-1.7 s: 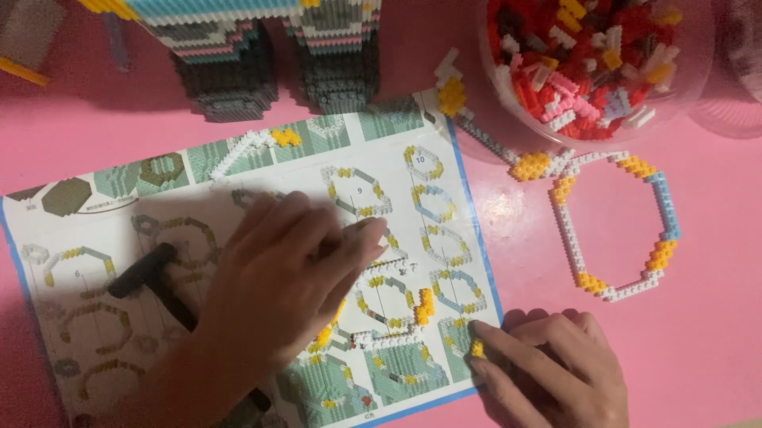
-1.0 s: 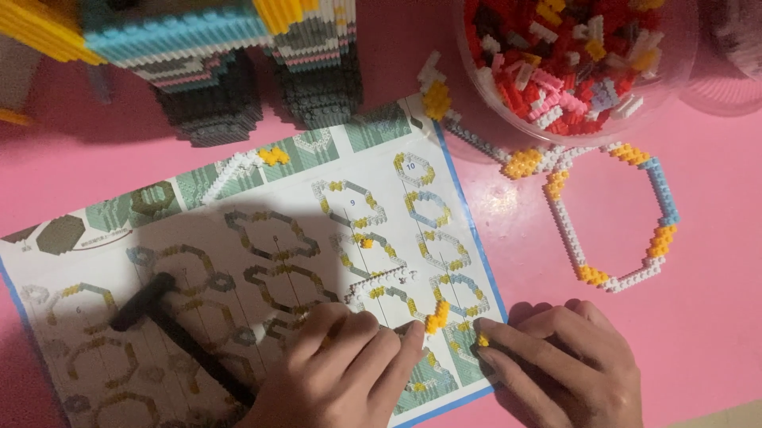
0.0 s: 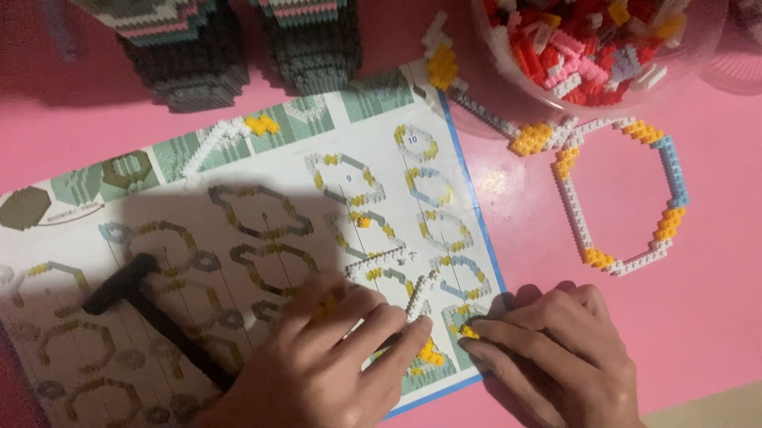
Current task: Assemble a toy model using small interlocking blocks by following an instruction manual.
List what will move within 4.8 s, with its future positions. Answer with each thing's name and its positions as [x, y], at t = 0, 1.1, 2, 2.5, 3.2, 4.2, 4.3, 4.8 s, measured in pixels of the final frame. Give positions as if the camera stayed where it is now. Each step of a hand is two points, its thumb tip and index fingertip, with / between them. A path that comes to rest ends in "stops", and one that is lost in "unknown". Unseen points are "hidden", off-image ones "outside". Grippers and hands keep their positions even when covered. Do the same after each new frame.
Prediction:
long white block strip: [419, 297] [415, 281] [414, 278] [406, 290] [419, 296] [424, 286] [420, 285] [407, 321]
yellow stepped block cluster: [431, 353] [429, 333] [427, 332] [423, 328] [438, 354] [424, 341] [427, 340] [448, 334]
small yellow block: [469, 332] [442, 332] [439, 333] [438, 339] [447, 353] hidden hidden hidden
left hand: [422, 334]/[417, 334] [425, 330]/[418, 303] [427, 328]/[415, 302] [428, 422]/[431, 351] [427, 355]/[420, 329] [423, 368]/[410, 328] [424, 364]/[417, 325] [439, 386]/[428, 359]
right hand: [466, 348]/[472, 327] [457, 344]/[448, 330] [451, 348]/[446, 329] [443, 340]/[449, 337] [444, 377]/[444, 337] [433, 377]/[435, 344] [429, 375]/[442, 336] [465, 348]/[442, 302]

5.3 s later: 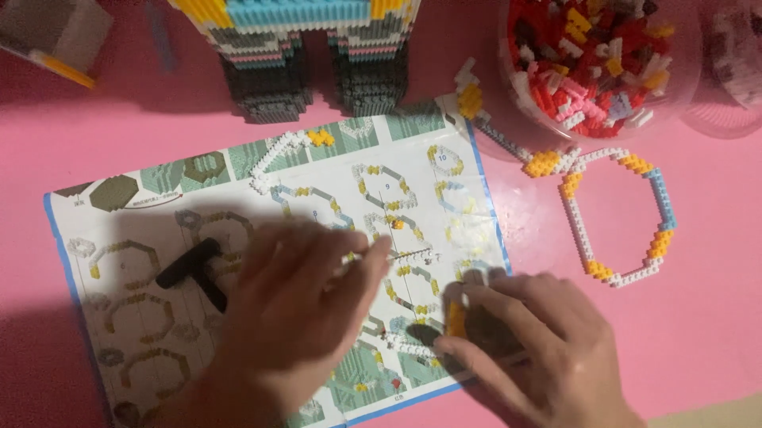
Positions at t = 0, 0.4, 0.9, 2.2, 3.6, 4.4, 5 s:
long white block strip: [408, 345] [415, 332] [414, 338] [427, 342] [431, 340] [446, 343] [440, 340]
small yellow block: [398, 224] [398, 224] [403, 227] hidden [438, 293] [448, 298] [455, 302]
left hand: [385, 250]/[371, 249] [371, 234]/[371, 226] [385, 238]/[389, 227] [432, 302]/[434, 277] [425, 300]/[419, 292] [444, 314]/[435, 319] [440, 303]/[435, 305]
right hand: [440, 351]/[471, 292] [443, 340]/[465, 293] [426, 343]/[467, 322] [435, 365]/[468, 300] [437, 365]/[470, 303] [438, 367]/[471, 310] [439, 365]/[470, 309]

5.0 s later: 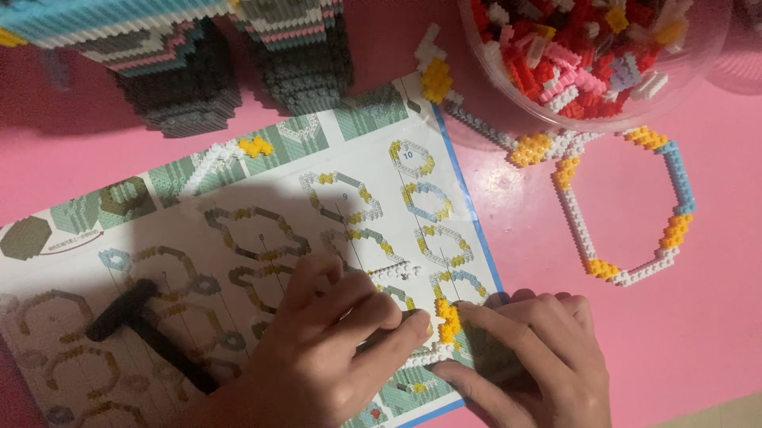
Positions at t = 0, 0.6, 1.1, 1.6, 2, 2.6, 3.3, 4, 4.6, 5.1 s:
long white block strip: [426, 355] [424, 357] [431, 354] [425, 350] [441, 350] [467, 383] [451, 371] hidden hidden [451, 345]
yellow stepped block cluster: [448, 320] [447, 320] [447, 319] [447, 317] [463, 315] [498, 415] [476, 418] [492, 364] [492, 302] [492, 302]
left hand: [423, 314]/[418, 316] [429, 316]/[413, 315] [430, 328]/[423, 321] [432, 315]/[425, 306] [459, 361]/[426, 331] [437, 411]/[435, 381] [449, 376]/[431, 368] [464, 387]/[426, 395] [413, 347]/[444, 295] [420, 364]/[412, 363]
right hand: [430, 375]/[462, 309] [430, 373]/[463, 308] [433, 369]/[463, 307] [482, 358]/[452, 315] [479, 351]/[448, 312] [483, 389]/[477, 351] [456, 385]/[454, 375] [480, 347]/[478, 341] [433, 363]/[440, 354] [476, 348]/[474, 354]

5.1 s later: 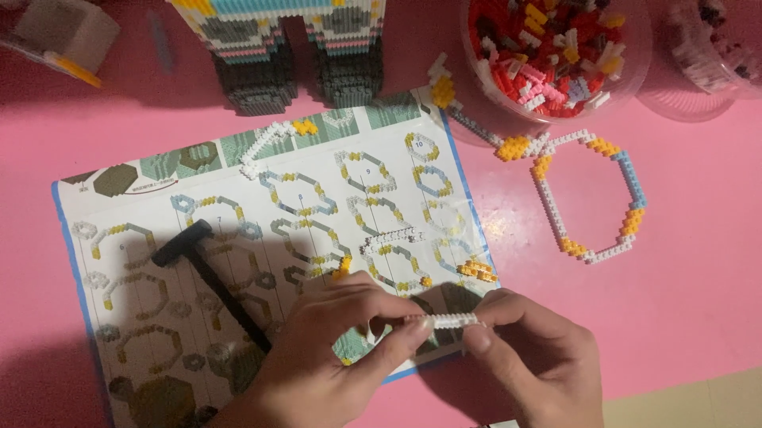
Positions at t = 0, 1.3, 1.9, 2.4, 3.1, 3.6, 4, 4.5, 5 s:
long white block strip: [450, 321] [445, 328] [442, 337] [444, 332] hidden hidden [460, 344] stops
yellow stepped block cluster: [477, 271] [477, 271] [477, 271] [477, 271] [477, 271] [477, 271] [477, 271] [477, 271] [505, 265]
left hand: [426, 326]/[420, 325] [408, 317]/[397, 337] [422, 338]/[413, 311] [414, 331]/[421, 321] [435, 337]/[426, 351] [442, 349]/[431, 349] [445, 337]/[444, 313] [440, 337]/[439, 325] [441, 328]/[429, 338]
right hand: [470, 329]/[468, 338] [469, 350]/[477, 331] [467, 339]/[474, 335] [461, 344]/[458, 326] [439, 353]/[448, 347] [484, 355]/[478, 366] [496, 340]/[470, 337] [467, 353]/[484, 328] [506, 303]/[503, 296]

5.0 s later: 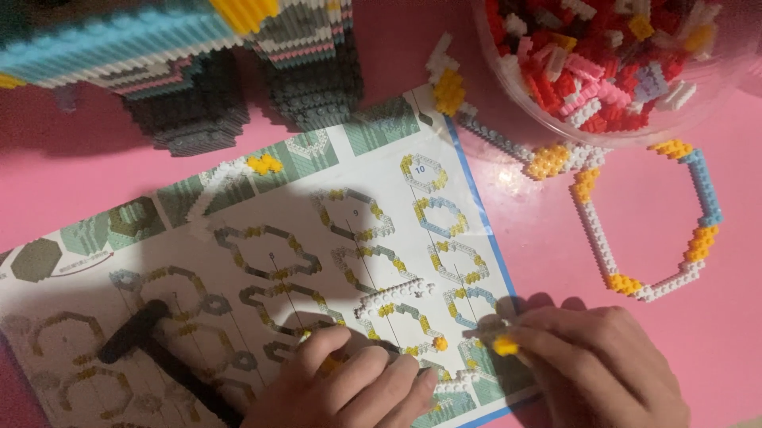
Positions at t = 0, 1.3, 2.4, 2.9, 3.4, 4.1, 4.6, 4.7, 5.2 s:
long white block strip: [455, 383] [453, 383] [455, 376] [453, 379] [456, 378] [438, 379] [445, 377] [445, 373] [447, 364]
left hand: [432, 370]/[418, 384] [439, 378]/[419, 394] [438, 390]/[427, 383] [437, 384]/[425, 382] [436, 382]/[423, 376] [401, 375]/[354, 400] [418, 380]/[409, 375] [422, 369]/[378, 408] [424, 375]/[418, 354]
right hand: [511, 341]/[507, 329] [490, 375]/[495, 335] [497, 379]/[492, 323] [487, 387]/[495, 325] [490, 379]/[496, 326] [487, 382]/[494, 323] [488, 378]/[495, 321] [489, 376]/[495, 323] [490, 373]/[502, 322]

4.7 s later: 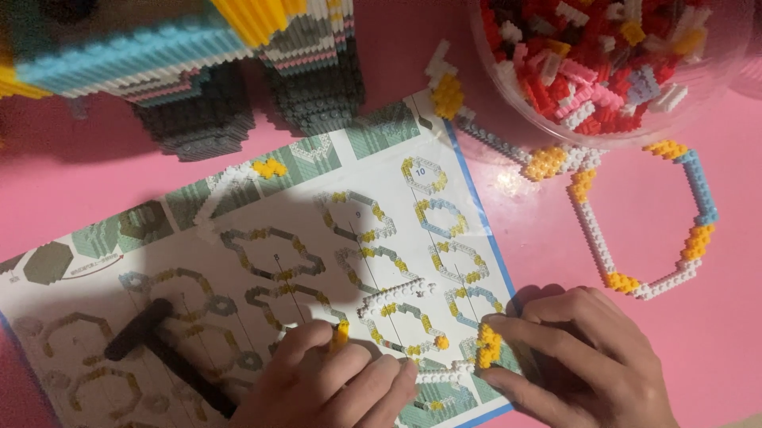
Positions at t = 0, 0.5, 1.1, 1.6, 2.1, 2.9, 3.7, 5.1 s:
long white block strip: [442, 374] [444, 366] [441, 364] [435, 373] [447, 402] [439, 414] [436, 379] [442, 366]
left hand: [419, 370]/[376, 409] [421, 376]/[415, 356] [418, 360]/[408, 355] [416, 365]/[398, 374] [430, 388]/[405, 384] [439, 399]/[408, 381] [396, 366]/[386, 390] [422, 374]/[416, 364]
right hand: [485, 377]/[491, 325] [486, 374]/[497, 324] [486, 378]/[496, 321] [456, 385]/[461, 363] [464, 413]/[463, 385] [473, 423]/[463, 399] [457, 358]/[463, 362] [477, 362]/[491, 324]

